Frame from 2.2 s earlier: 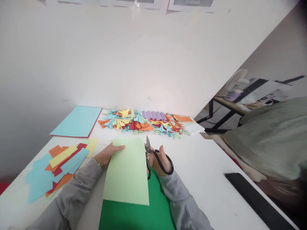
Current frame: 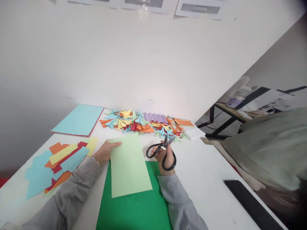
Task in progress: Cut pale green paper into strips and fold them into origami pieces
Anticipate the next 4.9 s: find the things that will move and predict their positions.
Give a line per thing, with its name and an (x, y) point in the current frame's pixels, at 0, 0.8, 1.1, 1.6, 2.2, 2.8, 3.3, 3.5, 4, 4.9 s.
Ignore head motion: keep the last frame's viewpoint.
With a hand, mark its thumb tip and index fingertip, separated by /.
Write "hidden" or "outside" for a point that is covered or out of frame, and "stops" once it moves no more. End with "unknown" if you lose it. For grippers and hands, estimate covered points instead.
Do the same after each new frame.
black-handled scissors: (164, 149) (172, 156) (170, 158) (176, 161) stops
pale green paper sheet: (129, 165) (129, 162) (129, 160) (133, 159) (132, 149) (139, 151) (133, 153) (134, 156) (134, 143) (140, 149)
pale green paper sheet: (129, 165) (130, 161) (131, 159) (133, 159) (98, 150) (79, 153) stops
left hand: (123, 144)/(124, 141) (120, 145)/(120, 142) (120, 143)/(120, 141) (124, 151)/(126, 146) (96, 144)/(95, 142) (128, 158)/(128, 136) (124, 151)/(127, 143) (126, 153)/(129, 146) (128, 153)/(128, 154) (130, 143)/(130, 141)
right hand: (169, 145)/(161, 139) (171, 157)/(174, 151) (172, 159)/(172, 155) (144, 149)/(148, 150) (146, 149)/(148, 145) (153, 148)/(155, 142) (147, 154)/(145, 148) (147, 154)/(146, 150) (142, 158)/(141, 155) (144, 153)/(151, 144)

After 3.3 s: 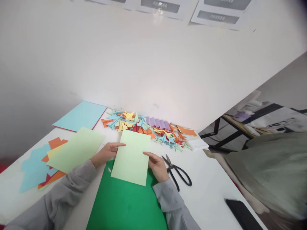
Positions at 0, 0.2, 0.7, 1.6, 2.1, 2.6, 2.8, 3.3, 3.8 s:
pale green paper sheet: (131, 157) (132, 160) (134, 147) (139, 154) (134, 156) (134, 156) (134, 155) (131, 158) (131, 165)
left hand: (123, 154)/(127, 145) (124, 156)/(128, 149) (127, 157)/(126, 157) (129, 146)/(130, 144) (124, 153)/(123, 144) (131, 167)/(138, 161) (131, 168)/(138, 161) (131, 171)/(136, 166) (133, 178)/(138, 171)
right hand: (146, 160)/(144, 153) (145, 160)/(145, 155) (141, 164)/(140, 161) (143, 158)/(150, 150) (141, 157)/(148, 150) (142, 158)/(148, 150) (142, 159)/(147, 152) (141, 162)/(142, 156) (147, 167)/(150, 165)

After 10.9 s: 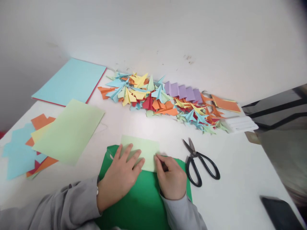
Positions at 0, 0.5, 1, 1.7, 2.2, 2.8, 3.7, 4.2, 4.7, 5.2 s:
pale green paper sheet: (140, 152) (140, 152) (140, 151) (140, 152) (139, 150) (139, 153) (140, 150) (139, 152) (137, 151) (134, 146)
left hand: (140, 168)/(144, 160) (140, 168)/(144, 161) (140, 168)/(144, 160) (143, 173)/(145, 161) (144, 178)/(144, 161) (132, 196)/(141, 165) (145, 187)/(155, 171) (145, 202)/(158, 178) (144, 203)/(158, 180) (131, 174)/(138, 167)
right hand: (157, 157)/(156, 156) (157, 157)/(156, 157) (157, 157)/(156, 156) (154, 156)/(154, 158) (147, 155)/(149, 148) (148, 154)/(147, 148) (150, 153)/(146, 148) (150, 154)/(147, 148) stops

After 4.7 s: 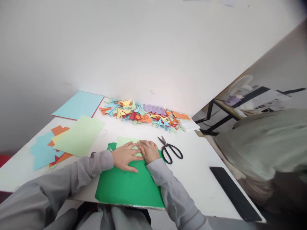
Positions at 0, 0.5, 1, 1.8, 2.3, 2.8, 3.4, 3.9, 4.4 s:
pale green paper sheet: (130, 144) (128, 142) (128, 141) (133, 138) (134, 139) (134, 139) (134, 139) (133, 136) (133, 137)
left hand: (137, 174)/(145, 160) (127, 159)/(132, 156) (130, 164)/(132, 151) (129, 146)/(128, 138) (131, 142)/(127, 134) (133, 140)/(126, 131) (131, 149)/(129, 149) (123, 136)/(126, 132) (122, 137)/(127, 133)
right hand: (139, 147)/(137, 143) (138, 147)/(137, 143) (137, 146)/(136, 143) (131, 152)/(132, 146) (125, 158)/(126, 149) (124, 158)/(126, 149) (124, 159)/(126, 150) (126, 142)/(126, 137) (124, 144)/(126, 141)

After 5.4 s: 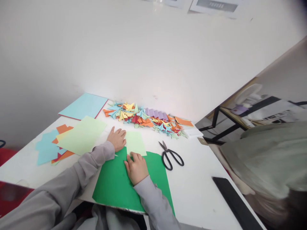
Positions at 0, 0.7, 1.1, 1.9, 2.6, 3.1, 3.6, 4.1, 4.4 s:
pale green paper sheet: (135, 143) (136, 144) (136, 143) (135, 140) (133, 136) stops
left hand: (126, 139)/(128, 134) (133, 147)/(128, 140) (135, 142)/(127, 134) unknown
right hand: (126, 162)/(127, 156) (123, 165)/(125, 157) (123, 165)/(126, 155) (130, 154)/(131, 150) (133, 143)/(132, 143) (135, 142)/(134, 141) (137, 142)/(135, 138) (137, 143)/(134, 141) (141, 140)/(138, 139)

